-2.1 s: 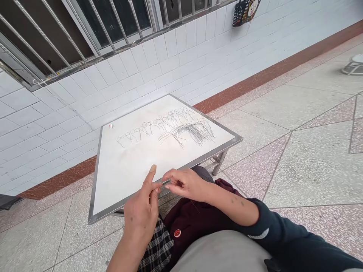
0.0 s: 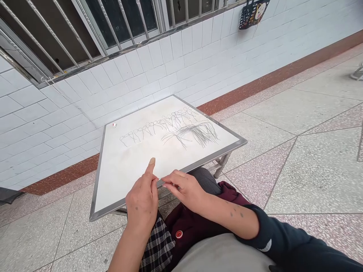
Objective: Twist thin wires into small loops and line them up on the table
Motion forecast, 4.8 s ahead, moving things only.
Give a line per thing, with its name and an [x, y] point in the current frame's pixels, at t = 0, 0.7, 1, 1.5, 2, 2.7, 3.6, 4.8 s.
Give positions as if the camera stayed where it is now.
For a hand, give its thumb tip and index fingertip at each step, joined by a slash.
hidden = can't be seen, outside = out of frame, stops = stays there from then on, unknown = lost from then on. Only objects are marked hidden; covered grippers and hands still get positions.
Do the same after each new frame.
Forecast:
thin metal wire: [164, 181] [163, 181] [163, 181] [162, 182] [162, 181] [167, 186] [189, 144] hidden
thin metal wire: [123, 141] [123, 141] [123, 141] [123, 141] [123, 141] [123, 141] [123, 141] [136, 155]
left hand: [154, 180]/[153, 161] [152, 180]/[153, 161] [151, 180]/[152, 161] [149, 178]/[151, 161] [148, 177]/[149, 161] [138, 179]/[138, 161] [147, 178]/[143, 168] [118, 184]/[115, 180]
right hand: [166, 184]/[162, 183] [164, 185]/[161, 182] [165, 185]/[163, 185] [167, 184]/[163, 186] [168, 184]/[165, 185] [175, 186]/[173, 187] [184, 148]/[184, 150] [140, 155]/[139, 155]

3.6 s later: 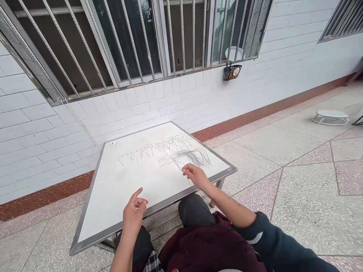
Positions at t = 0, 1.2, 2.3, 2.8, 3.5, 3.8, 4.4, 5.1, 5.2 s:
thin metal wire: [121, 161] [133, 174] [126, 208] [138, 214] [157, 215] [157, 216] [157, 217] [158, 215] [158, 214]
left hand: [146, 199]/[142, 189] [112, 205]/[109, 201] [104, 207]/[100, 201] [131, 211]/[127, 202] [150, 212]/[142, 200] [156, 212]/[144, 198] [148, 211]/[142, 201] stops
right hand: [183, 171]/[183, 173] [138, 175]/[137, 175] [131, 207]/[135, 211] [143, 213]/[142, 211] [152, 202]/[154, 202] stops

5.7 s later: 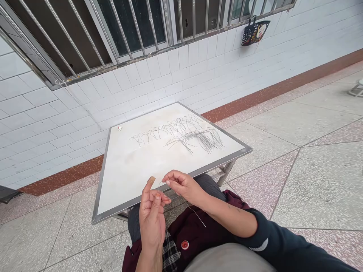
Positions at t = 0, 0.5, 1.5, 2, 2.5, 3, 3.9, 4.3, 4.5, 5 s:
thin metal wire: [180, 195] [179, 188] [185, 179] [191, 193] [180, 189] [179, 188] [177, 186] [176, 185] stops
left hand: [158, 194]/[152, 178] [168, 202]/[166, 184] [139, 204]/[138, 189] [165, 188]/[163, 174] [164, 195]/[162, 179] [169, 189]/[170, 172] [166, 187]/[165, 169] [168, 187]/[170, 169] [168, 187]/[171, 170] [164, 185]/[162, 169]
right hand: [167, 181]/[164, 182] [181, 189]/[175, 192] [189, 175]/[184, 177] [180, 183]/[175, 184] [181, 189]/[177, 189] [177, 188]/[175, 190] [177, 188]/[175, 189] [178, 189]/[175, 189] [177, 188]/[177, 188] [175, 189]/[173, 186]

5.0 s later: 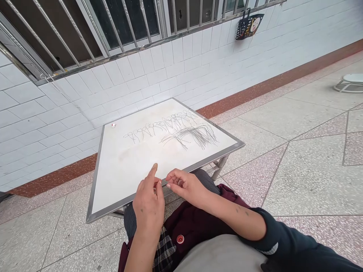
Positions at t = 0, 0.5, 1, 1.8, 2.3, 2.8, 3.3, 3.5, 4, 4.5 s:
thin metal wire: [168, 181] [167, 182] [165, 182] [164, 183] [159, 186] [154, 186] [156, 174] [157, 169] [157, 171] [164, 190]
left hand: [158, 182]/[156, 166] [161, 183]/[161, 165] [160, 181]/[160, 165] [157, 182]/[159, 166] [136, 183]/[135, 167] [135, 185]/[132, 167] [138, 183]/[131, 166] [132, 184]/[127, 171] [139, 189]/[134, 176] [154, 194]/[151, 179]
right hand: [169, 185]/[167, 183] [172, 185]/[167, 186] [169, 184]/[164, 185] [168, 184]/[163, 185] [171, 190]/[168, 194] [163, 188]/[161, 187] [169, 183]/[168, 186] [172, 178]/[172, 179] [173, 180]/[172, 181] [163, 188]/[158, 190]

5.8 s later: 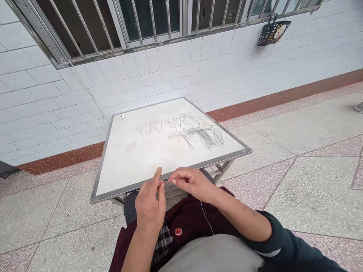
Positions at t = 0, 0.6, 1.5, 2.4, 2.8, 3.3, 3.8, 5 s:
thin metal wire: [200, 199] [196, 195] [204, 192] [185, 180] [188, 180] [187, 173] [182, 134] hidden
left hand: [164, 184]/[161, 169] [161, 184]/[156, 167] [164, 190]/[171, 173] [152, 176]/[150, 161] [155, 177]/[156, 163] [154, 172]/[149, 158] [135, 172]/[135, 169] [131, 174]/[130, 170]
right hand: [174, 181]/[171, 185] [171, 180]/[169, 183] [175, 183]/[170, 187] [178, 168]/[175, 171] [178, 169]/[175, 171] [179, 160]/[178, 162] [179, 133]/[180, 133] [140, 137]/[141, 135]

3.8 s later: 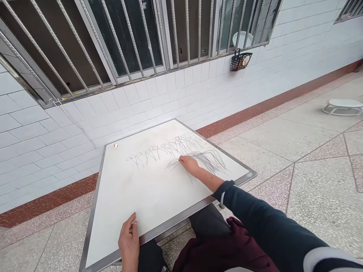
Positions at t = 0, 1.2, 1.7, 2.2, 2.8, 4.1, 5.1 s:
thin looped metal wire: [133, 160] [133, 160] [134, 177] [137, 187] [136, 192] [172, 223] [207, 216]
thin looped metal wire: [138, 159] [138, 159] [137, 170] [145, 180] stops
thin looped metal wire: [143, 156] [142, 156] [143, 168] [145, 172] stops
left hand: [136, 222]/[136, 215] [131, 223]/[129, 216] [130, 223]/[130, 215] [130, 223]/[130, 213] [130, 217]/[124, 212] [167, 229]/[156, 210] [170, 250]/[165, 219]
right hand: [179, 162]/[180, 161] [137, 169]/[139, 167] [147, 178]/[148, 177] [155, 186]/[155, 187] [150, 200]/[149, 201] [171, 214]/[163, 211] [191, 200]/[187, 204]

